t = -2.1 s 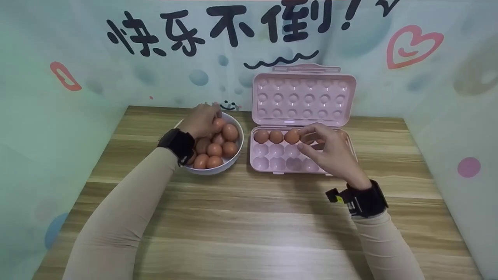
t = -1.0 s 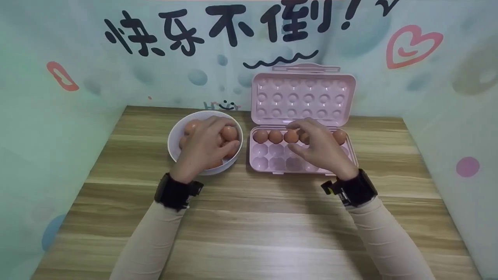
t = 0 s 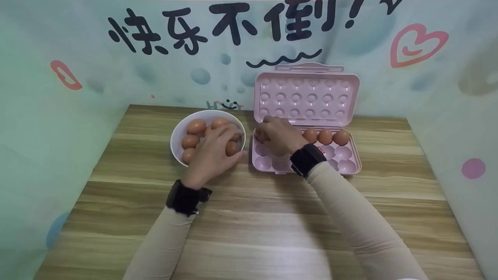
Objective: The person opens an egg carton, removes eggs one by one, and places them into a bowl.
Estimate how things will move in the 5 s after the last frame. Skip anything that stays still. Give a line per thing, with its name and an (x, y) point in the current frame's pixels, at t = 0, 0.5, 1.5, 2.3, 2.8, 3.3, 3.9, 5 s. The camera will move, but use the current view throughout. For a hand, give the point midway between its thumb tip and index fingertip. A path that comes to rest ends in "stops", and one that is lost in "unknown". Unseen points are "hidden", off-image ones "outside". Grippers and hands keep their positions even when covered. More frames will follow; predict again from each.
brown egg: (262, 135) (261, 135) (273, 149) (246, 141) (206, 127) (205, 131) stops
left hand: (243, 138) (242, 137) (261, 142) (248, 136) (209, 122) (202, 125) (206, 127) (243, 138)
right hand: (260, 135) (258, 133) (275, 141) (283, 140) (287, 138) (288, 138) (289, 138) (287, 128)

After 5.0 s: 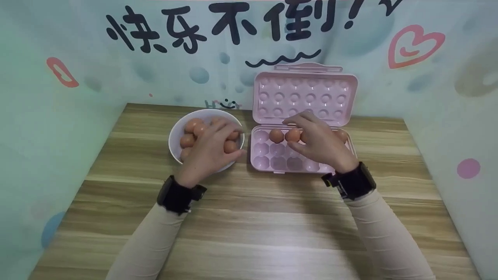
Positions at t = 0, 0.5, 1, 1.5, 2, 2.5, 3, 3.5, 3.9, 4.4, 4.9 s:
brown egg: (276, 135) (276, 135) (274, 136) (274, 136) (277, 132) (282, 147) (277, 155) (252, 140) (222, 131) (217, 135) (218, 137)
left hand: (242, 136) (255, 145) (257, 147) (256, 146) (255, 140) (267, 143) (276, 149) (253, 135) (224, 127) stops
right hand: (286, 128) (274, 129) (273, 136) (274, 136) (274, 128) (282, 140) (279, 147) (289, 140) (293, 138) stops

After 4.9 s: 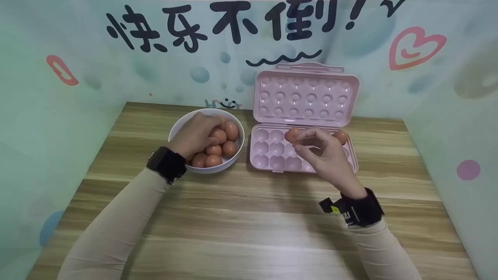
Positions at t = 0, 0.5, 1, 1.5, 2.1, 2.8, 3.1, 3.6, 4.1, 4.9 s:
brown egg: (292, 135) (292, 135) (292, 135) (292, 135) (292, 136) (292, 135) (295, 129) (294, 141) (285, 150) (265, 149)
left hand: (223, 122) (226, 119) (232, 127) (255, 136) (266, 148) (266, 148) (264, 145) (265, 142) (271, 145) (263, 143)
right hand: (295, 138) (296, 139) (304, 134) (296, 127) (290, 134) (291, 131) (290, 123) (291, 135) (284, 145) (282, 145)

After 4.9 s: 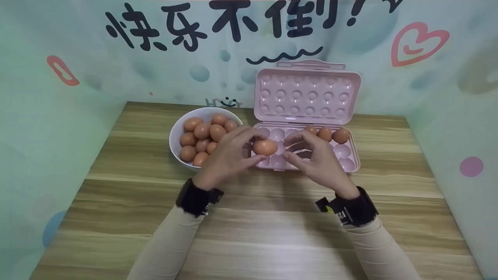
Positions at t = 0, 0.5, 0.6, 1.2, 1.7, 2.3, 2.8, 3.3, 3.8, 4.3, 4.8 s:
brown egg: (265, 147) (213, 133) (207, 134) (195, 142) stops
left hand: (264, 142) (213, 128) (207, 129) (198, 134) (196, 137) (207, 132) (232, 134) (258, 146) (269, 155) (270, 157) (269, 148)
right hand: (283, 144) (296, 135) (297, 135) (300, 134) (300, 135) (308, 130) (315, 126) (307, 125) (305, 135) (304, 131) (303, 130)

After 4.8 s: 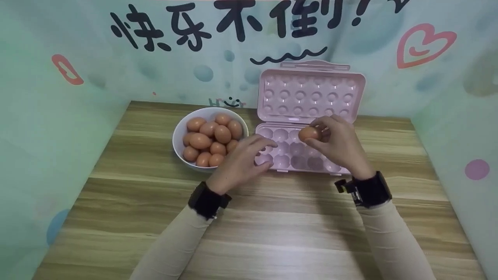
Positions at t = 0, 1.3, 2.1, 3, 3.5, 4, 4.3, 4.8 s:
brown egg: (309, 135) (274, 155) (208, 142) (203, 150) stops
left hand: (273, 149) (275, 149) (210, 136) (204, 144) (212, 134) (252, 135) (264, 140) (270, 145)
right hand: (307, 130) (286, 149) (307, 135) (309, 135) (326, 128) (332, 123) (325, 126) (324, 132)

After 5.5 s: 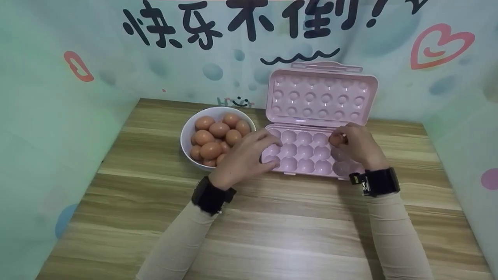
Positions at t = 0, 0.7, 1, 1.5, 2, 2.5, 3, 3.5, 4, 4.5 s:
brown egg: (337, 139) (339, 139) (336, 132) (300, 141) (285, 148) (241, 138) (235, 149) stops
left hand: (277, 149) (279, 147) (278, 142) (281, 140) (284, 143) (243, 132) (234, 140) (238, 140) (251, 138) (286, 149)
right hand: (335, 139) (335, 137) (333, 125) (302, 135) (287, 143) (317, 126) (337, 120) (346, 119) (350, 125) (348, 132)

